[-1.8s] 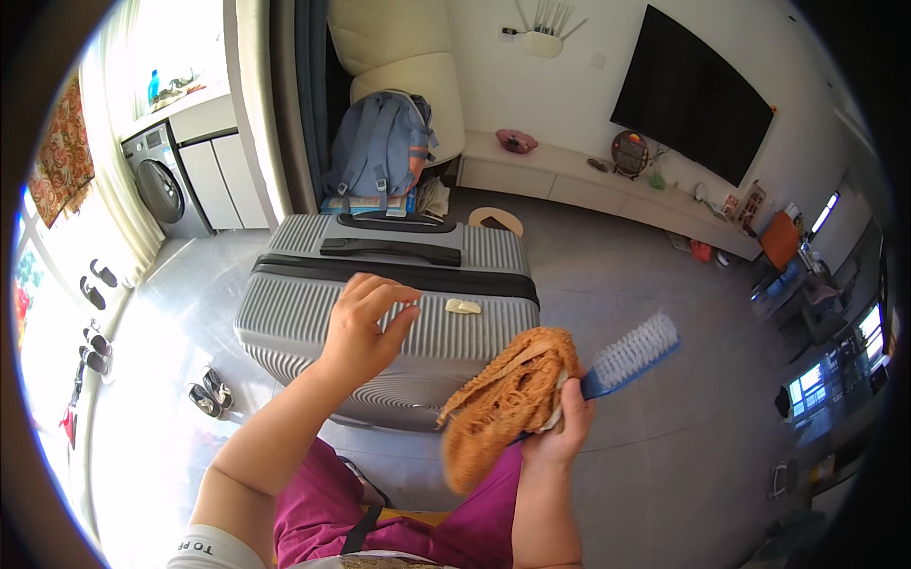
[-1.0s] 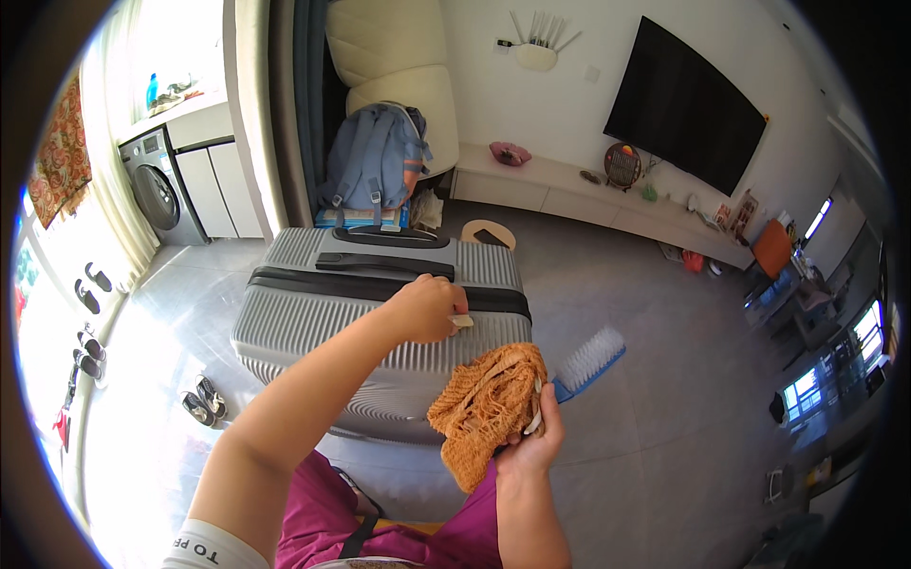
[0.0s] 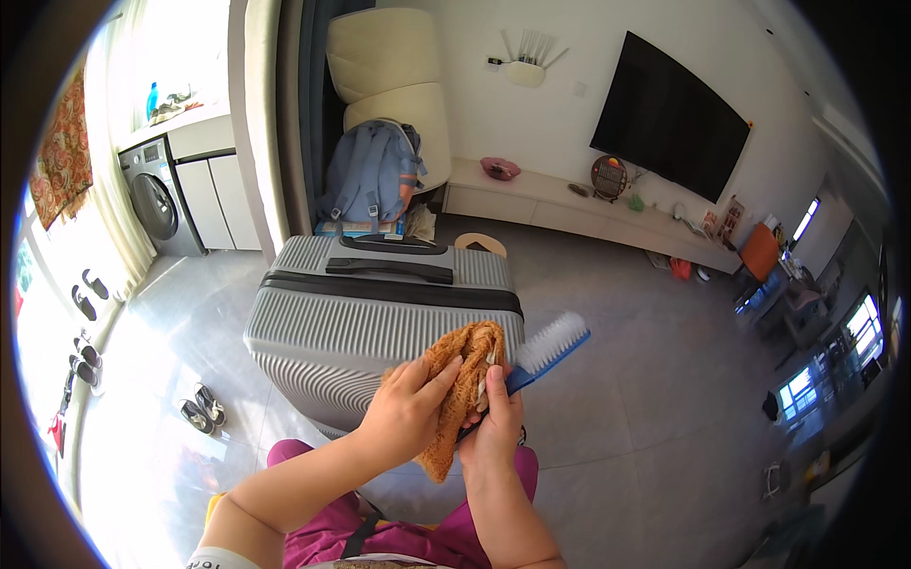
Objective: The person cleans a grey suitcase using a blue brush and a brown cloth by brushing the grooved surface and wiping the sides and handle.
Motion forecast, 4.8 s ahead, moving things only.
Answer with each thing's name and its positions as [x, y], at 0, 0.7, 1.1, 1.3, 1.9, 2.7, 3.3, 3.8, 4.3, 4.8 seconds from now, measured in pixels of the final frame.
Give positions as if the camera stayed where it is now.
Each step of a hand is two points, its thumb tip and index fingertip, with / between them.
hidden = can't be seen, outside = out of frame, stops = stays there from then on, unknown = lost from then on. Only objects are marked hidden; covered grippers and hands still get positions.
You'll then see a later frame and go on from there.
grey ribbed suitcase: [387, 320] [387, 320] [387, 320] [387, 320] [387, 320] [387, 320] [383, 318] [369, 342] [370, 339] [380, 329]
blue brush with white bristles: [520, 374] [517, 356] [513, 360] [522, 364] [520, 375] [521, 379] [518, 371] [519, 389] [507, 392] [499, 384]
orange-brown cloth: [458, 381] [404, 313] [441, 296] [459, 337] [463, 314] [449, 368] [428, 315] [399, 349] [349, 338] [372, 336]
left hand: [445, 395]/[451, 349] [438, 331]/[435, 293] [467, 319]/[478, 297] [471, 351]/[488, 337] [491, 330]/[498, 317] [461, 373]/[475, 360] [440, 328]/[451, 308] [414, 365]/[426, 338] [370, 349]/[369, 319] [399, 343]/[397, 314]
right hand: [497, 364]/[488, 356] [506, 349]/[521, 337] [505, 359]/[523, 341] [509, 362]/[526, 344] [507, 379]/[518, 356] [506, 380]/[521, 356] [502, 372]/[513, 354] [498, 393]/[507, 372] [517, 412]/[504, 386] [519, 396]/[509, 371]

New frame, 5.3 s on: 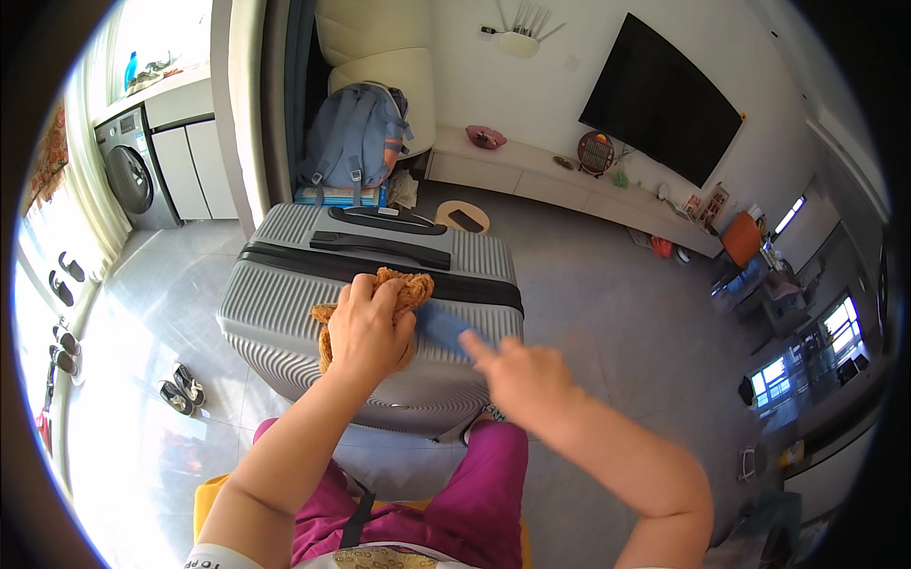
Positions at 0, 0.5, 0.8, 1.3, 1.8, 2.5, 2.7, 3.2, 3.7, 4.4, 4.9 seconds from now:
grey ribbed suitcase: [373, 299] [381, 299] [384, 301] [385, 302] [395, 308] [401, 308] [400, 309] stops
blue brush with white bristles: [474, 349] [528, 365] [509, 339] [542, 368] [551, 345] [550, 362] [548, 378] [556, 374] [540, 345] [500, 294] [506, 283]
orange-brown cloth: [373, 307] [380, 306] [383, 306] [408, 320] [415, 325] [413, 329] [405, 327] [406, 330] [412, 335] [413, 343] [422, 346]
left hand: [403, 312]/[398, 281] [407, 313]/[404, 281] [410, 315]/[408, 284] [441, 324]/[437, 295] [447, 332]/[444, 307] [441, 340]/[442, 307] [436, 339]/[437, 306] [434, 344]/[436, 310] [445, 349]/[447, 315] [447, 363]/[449, 324] [459, 367]/[459, 329]
right hand: [501, 358]/[484, 331] [544, 381]/[534, 349] [520, 375]/[512, 331] [537, 373]/[539, 343] [552, 355]/[551, 335] [549, 377]/[546, 348] [551, 384]/[547, 350] [555, 388]/[552, 358] [540, 366]/[540, 336] [491, 300]/[500, 275] [500, 293]/[509, 273]

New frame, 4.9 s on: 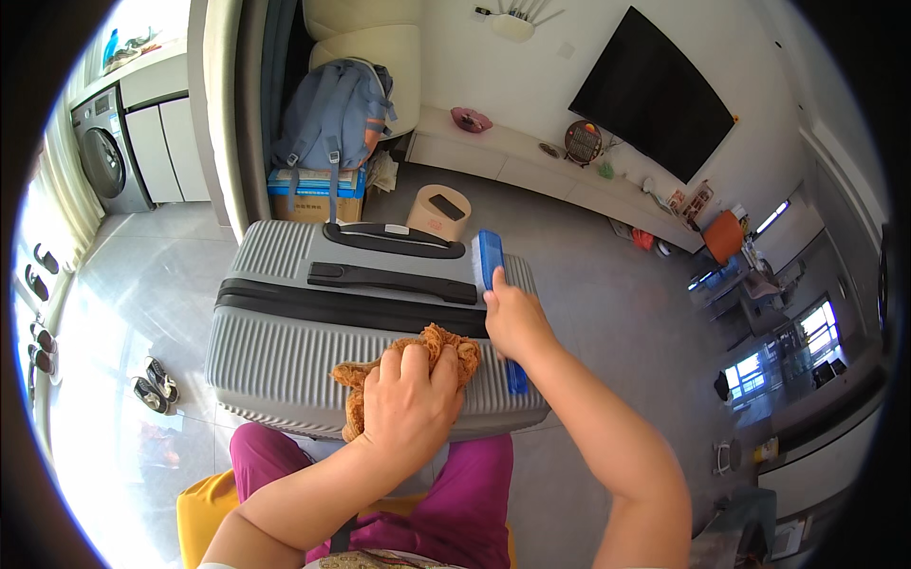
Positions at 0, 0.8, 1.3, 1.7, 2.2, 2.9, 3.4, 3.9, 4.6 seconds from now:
blue brush with white bristles: [495, 292] [541, 324] [516, 352] [519, 350] [488, 304] [509, 339] [488, 356] [480, 344] [483, 305]
orange-brown cloth: [408, 368] [403, 379] [386, 381] [389, 380] [395, 377] [392, 379] [389, 378] [387, 379] [395, 376]
left hand: [449, 390]/[450, 351] [438, 406]/[443, 362] [423, 407]/[426, 364] [427, 408]/[431, 365] [431, 406]/[437, 361] [431, 406]/[435, 361] [429, 406]/[433, 361] [428, 409]/[431, 364] [433, 403]/[437, 360]
right hand: [490, 304]/[499, 280] [541, 350]/[537, 318] [519, 356]/[508, 331] [522, 355]/[518, 330] [484, 314]/[495, 285] [506, 353]/[508, 307] [480, 364]/[491, 323] [472, 354]/[486, 313] [476, 310]/[492, 278]

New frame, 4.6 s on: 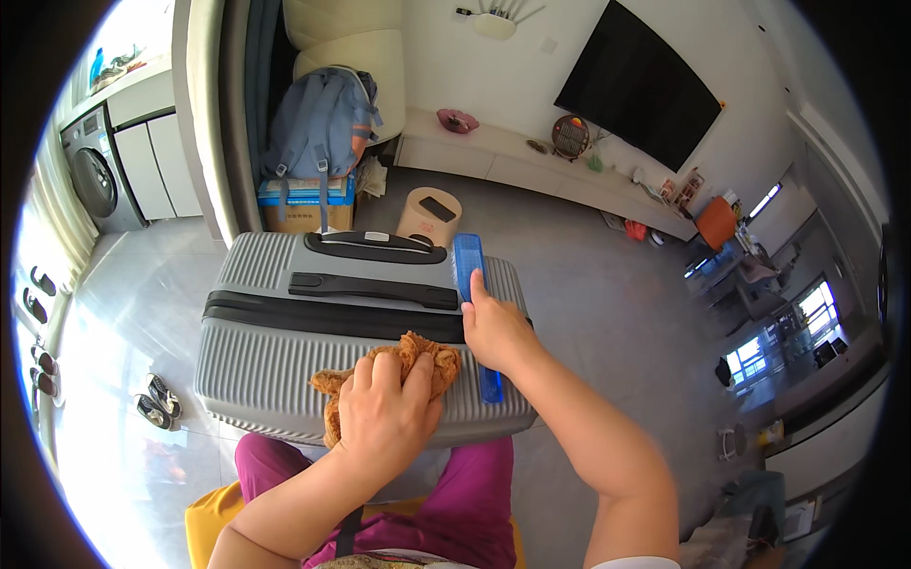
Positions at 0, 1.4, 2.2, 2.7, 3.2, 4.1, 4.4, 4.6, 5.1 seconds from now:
grey ribbed suitcase: [366, 331] [362, 337] [374, 342] [365, 342] [371, 347] [376, 353] [394, 359] [381, 361] [379, 362]
blue brush with white bristles: [474, 302] [495, 344] [474, 298] [474, 315] [478, 368] [535, 357] [523, 380] [526, 378] [525, 392]
orange-brown cloth: [389, 376] [385, 380] [394, 380] [390, 381] [380, 385] [399, 281] [413, 303] [398, 274] [423, 326]
left hand: [428, 401]/[429, 357] [423, 407]/[424, 362] [431, 402]/[432, 362] [429, 402]/[425, 365] [415, 407]/[415, 367] [454, 305]/[457, 295] [446, 319]/[448, 306] [433, 314]/[430, 308] [457, 346]/[456, 334]
right hand: [467, 307]/[481, 275] [495, 344]/[494, 313] [467, 302]/[485, 272] [462, 321]/[479, 286] [474, 382]/[483, 338] [518, 372]/[545, 333] [506, 405]/[532, 360] [503, 404]/[538, 361] [501, 420]/[537, 378]

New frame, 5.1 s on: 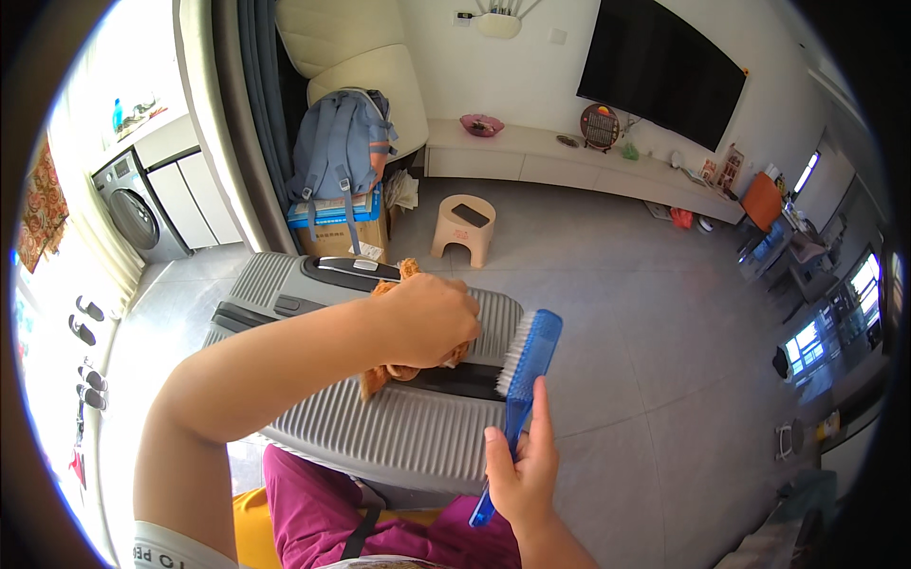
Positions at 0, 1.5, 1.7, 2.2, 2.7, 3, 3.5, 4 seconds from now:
grey ribbed suitcase: [363, 370] [346, 325] [348, 333] [354, 332] [337, 330] [328, 325] [339, 311] [341, 316]
blue brush with white bristles: [518, 403] [499, 358] [502, 364] [492, 359] [469, 354] [469, 352] [473, 346] [491, 349]
orange-brown cloth: [410, 334] [360, 358] [343, 339] [360, 336] [273, 317] [329, 319] [259, 286] [382, 352]
left hand: [446, 353]/[446, 341] [405, 386]/[418, 376] [369, 342]/[383, 333] [406, 330]/[414, 314] [290, 294]/[287, 285] [379, 321]/[397, 312] [272, 256]/[269, 257] [455, 374]/[463, 369]
right hand: [488, 433]/[534, 386] [481, 369]/[523, 327] [484, 376]/[523, 334] [475, 370]/[514, 325] [455, 366]/[490, 315] [454, 369]/[490, 312] [458, 364]/[491, 310] [471, 369]/[511, 318]

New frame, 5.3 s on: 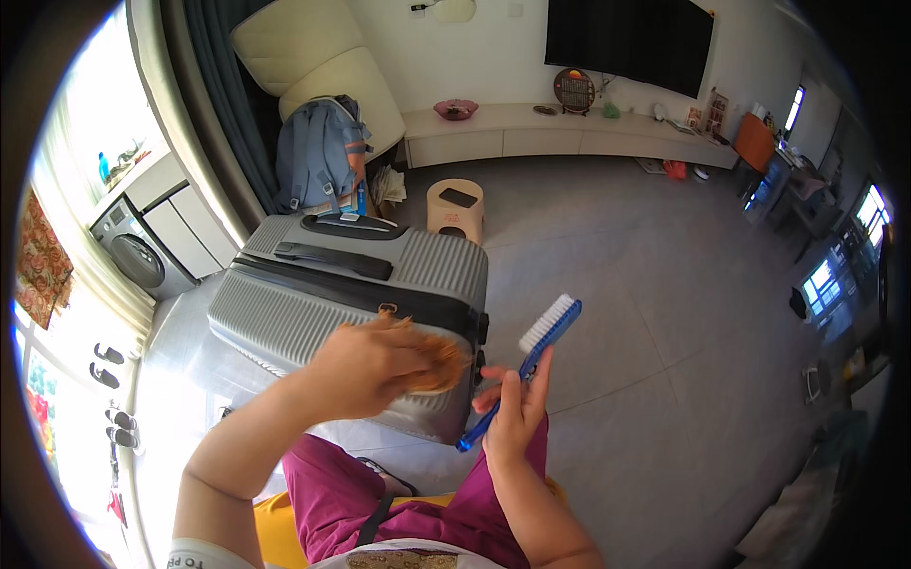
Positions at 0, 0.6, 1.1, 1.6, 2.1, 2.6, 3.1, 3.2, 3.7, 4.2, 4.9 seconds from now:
grey ribbed suitcase: [353, 313] [336, 330] [329, 323] [324, 317] [342, 311] [354, 303] [370, 304] [373, 304] [398, 296] [410, 292] [410, 284]
blue brush with white bristles: [527, 368] [473, 329] [414, 292] [399, 318] [419, 327] [421, 320] [427, 321] [427, 318] [431, 441] [454, 364] [439, 406]
orange-brown cloth: [416, 361] [342, 407] [282, 367] [316, 387] [308, 401] [316, 392] [330, 389] [352, 373] [328, 346] [354, 344] [360, 337]
left hand: [411, 378]/[427, 367] [350, 405]/[355, 394] [289, 366]/[294, 357] [323, 348]/[324, 337] [319, 414]/[319, 394] [347, 447]/[342, 394] [349, 415]/[359, 390] [374, 401]/[390, 378] [344, 302]/[351, 289] [367, 302]/[371, 295] [372, 295]/[377, 284]
right hand: [514, 373]/[545, 346] [454, 358]/[491, 301] [401, 302]/[424, 257] [382, 336]/[415, 288] [406, 346]/[436, 293] [411, 340]/[440, 287] [415, 341]/[447, 290] [416, 339]/[448, 287] [424, 470]/[425, 425] [447, 386]/[451, 340] [443, 432]/[433, 381]

